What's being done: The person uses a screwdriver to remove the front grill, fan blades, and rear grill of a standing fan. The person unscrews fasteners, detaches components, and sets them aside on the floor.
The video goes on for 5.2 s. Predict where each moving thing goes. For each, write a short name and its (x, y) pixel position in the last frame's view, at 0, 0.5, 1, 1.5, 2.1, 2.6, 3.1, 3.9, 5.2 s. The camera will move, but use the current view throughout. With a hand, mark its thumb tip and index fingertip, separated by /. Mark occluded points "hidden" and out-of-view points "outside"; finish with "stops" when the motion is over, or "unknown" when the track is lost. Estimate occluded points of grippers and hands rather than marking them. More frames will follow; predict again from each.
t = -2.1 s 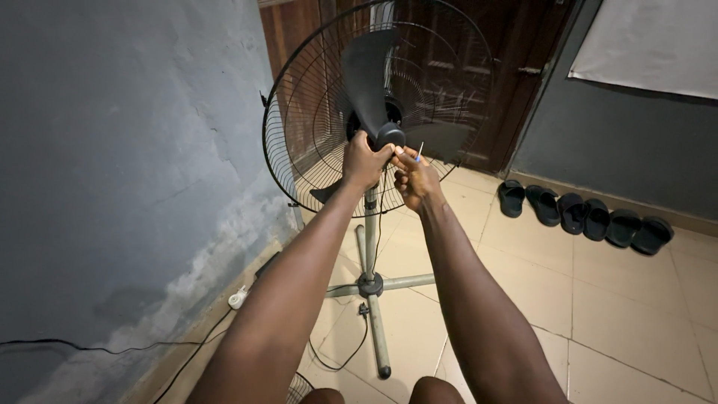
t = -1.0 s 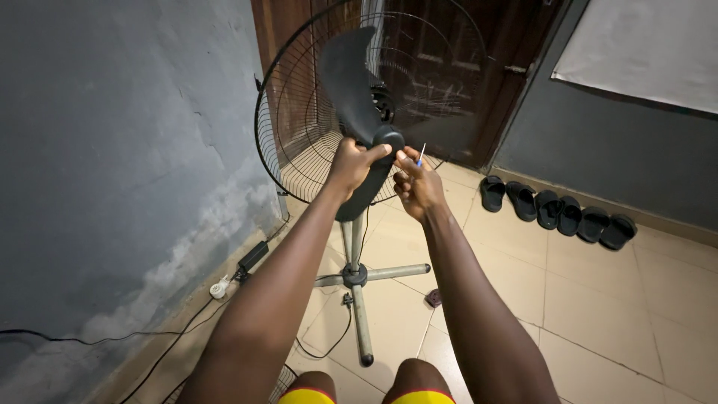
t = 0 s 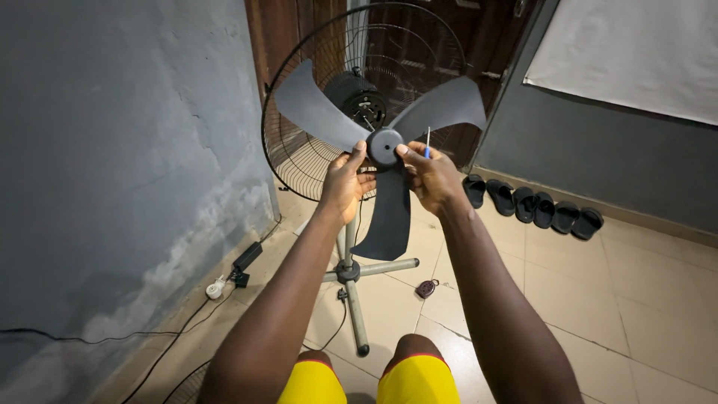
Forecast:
dark grey three-blade fan propeller: (386, 147) (408, 154) (427, 168) (411, 180) (421, 206) (423, 167) (409, 163) (413, 180) (339, 225)
small blue-handled screwdriver: (427, 149) (439, 162) (445, 179) (444, 203) (442, 237) (436, 206) (427, 201) hidden (391, 215)
left hand: (361, 142)/(371, 153) (387, 134)/(390, 152) (415, 148)/(408, 159) (390, 184)/(384, 155) (402, 232)/(400, 212) (406, 176)/(402, 145) (388, 173)/(384, 138) (395, 171)/(378, 154) (347, 217)/(337, 206)
right hand: (403, 147)/(404, 149) (419, 156)/(419, 168) (429, 165)/(422, 174) (420, 173)/(419, 176) (440, 206)/(433, 209) (445, 177)/(436, 178) (435, 173)/(436, 155) (423, 189)/(431, 163) (373, 205)/(381, 222)

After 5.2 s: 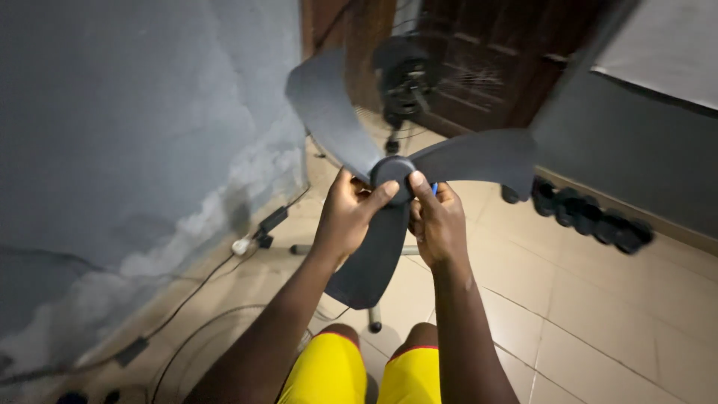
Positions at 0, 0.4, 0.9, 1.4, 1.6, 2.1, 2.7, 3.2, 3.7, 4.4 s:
dark grey three-blade fan propeller: (394, 180) (222, 251) (123, 318) (138, 349) (156, 366) (189, 393) outside outside (189, 376) (189, 376)
small blue-handled screwdriver: (434, 189) (283, 232) (196, 291) (193, 326) (209, 344) (231, 382) hidden hidden (291, 258) (391, 255)
left hand: (390, 183)/(380, 171) (233, 244)/(228, 232) (131, 307)/(136, 301) (143, 344)/(147, 343) (159, 363)/(163, 361) (193, 393)/(183, 403) outside outside (265, 266)/(273, 263) (373, 263)/(375, 265)
right hand: (418, 175)/(422, 194) (264, 228)/(269, 241) (177, 291)/(182, 300) (179, 330)/(180, 336) (194, 350)/(195, 355) (220, 387)/(213, 391) outside outside (280, 259)/(273, 258) (387, 252)/(374, 252)

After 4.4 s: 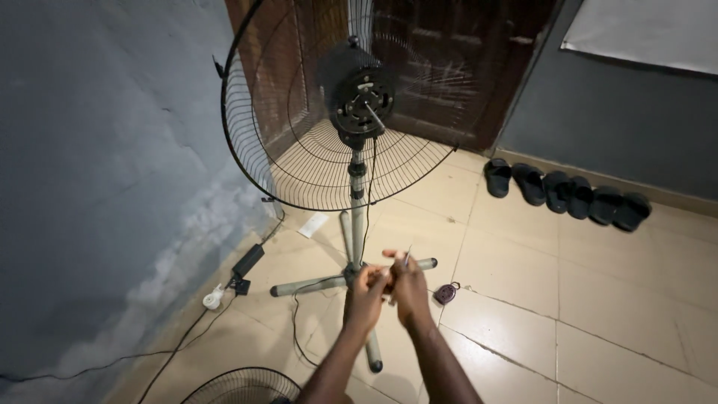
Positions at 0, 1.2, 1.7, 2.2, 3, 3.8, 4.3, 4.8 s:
small blue-handled screwdriver: (406, 257) (412, 172) (399, 134) (415, 124) (410, 106) (411, 130) (423, 136) (420, 129)
left hand: (387, 269)/(389, 270) (397, 158)/(401, 172) (389, 120)/(406, 128) (405, 85)/(420, 102) (408, 89)/(422, 96) (402, 123)/(414, 126) (409, 126)/(419, 124) (401, 111)/(406, 109)
right hand: (402, 254)/(386, 256) (420, 187)/(409, 175) (406, 141)/(391, 150) (423, 164)/(409, 165) (424, 125)/(417, 145) (425, 139)/(414, 148) (444, 143)/(429, 154) (442, 145)/(433, 149)

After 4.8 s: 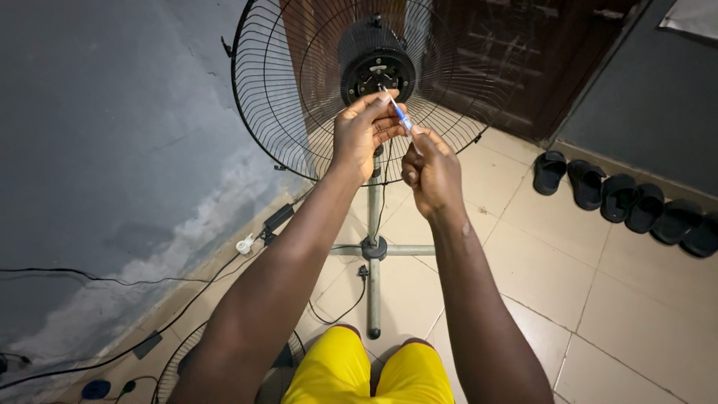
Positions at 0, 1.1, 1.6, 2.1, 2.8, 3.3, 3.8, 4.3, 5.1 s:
small blue-handled screwdriver: (401, 114) (398, 97) (398, 94) (392, 87) (397, 74) (395, 75) (396, 74) (396, 79) (393, 80)
left hand: (383, 95)/(393, 94) (365, 76)/(360, 66) unknown
right hand: (418, 131)/(409, 135) (403, 106)/(401, 111) (401, 103)/(399, 104) (395, 99)/(397, 99) (398, 83)/(403, 83) (396, 85)/(403, 85) (397, 78)/(404, 78) (400, 84)/(405, 86) (397, 89)/(403, 84)

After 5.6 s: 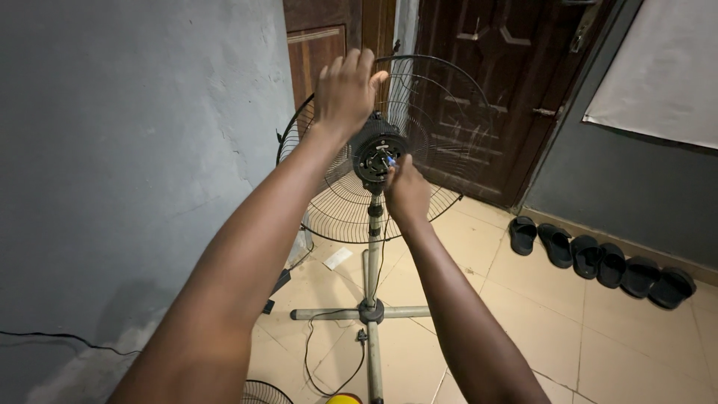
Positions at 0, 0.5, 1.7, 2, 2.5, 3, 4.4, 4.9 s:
right hand: (394, 168)/(402, 163) (392, 166)/(399, 178) (398, 168)/(393, 177) (395, 163)/(391, 175) (396, 164)/(393, 181) (388, 159)/(394, 169) (395, 146)/(395, 155) (390, 149)/(399, 151)

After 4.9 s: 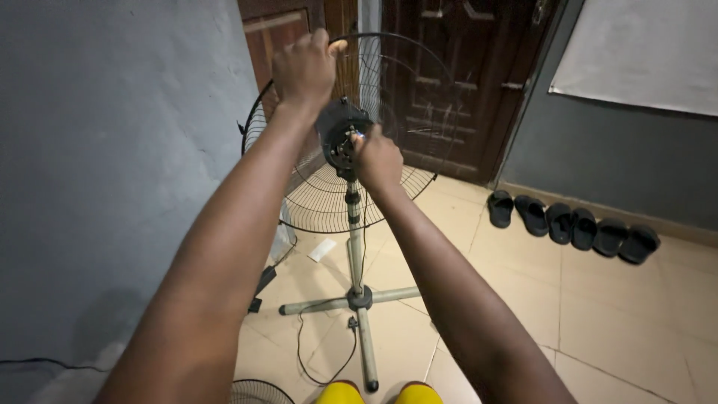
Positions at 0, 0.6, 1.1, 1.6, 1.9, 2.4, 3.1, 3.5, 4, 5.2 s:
left hand: (338, 42)/(322, 48) (331, 33)/(320, 44) (328, 33)/(319, 47) (325, 33)/(320, 48) (320, 34)/(320, 50) (324, 37)/(320, 53) (335, 37)/(321, 52) (338, 49)/(319, 19) (346, 140)/(351, 145) (351, 126)/(353, 130)

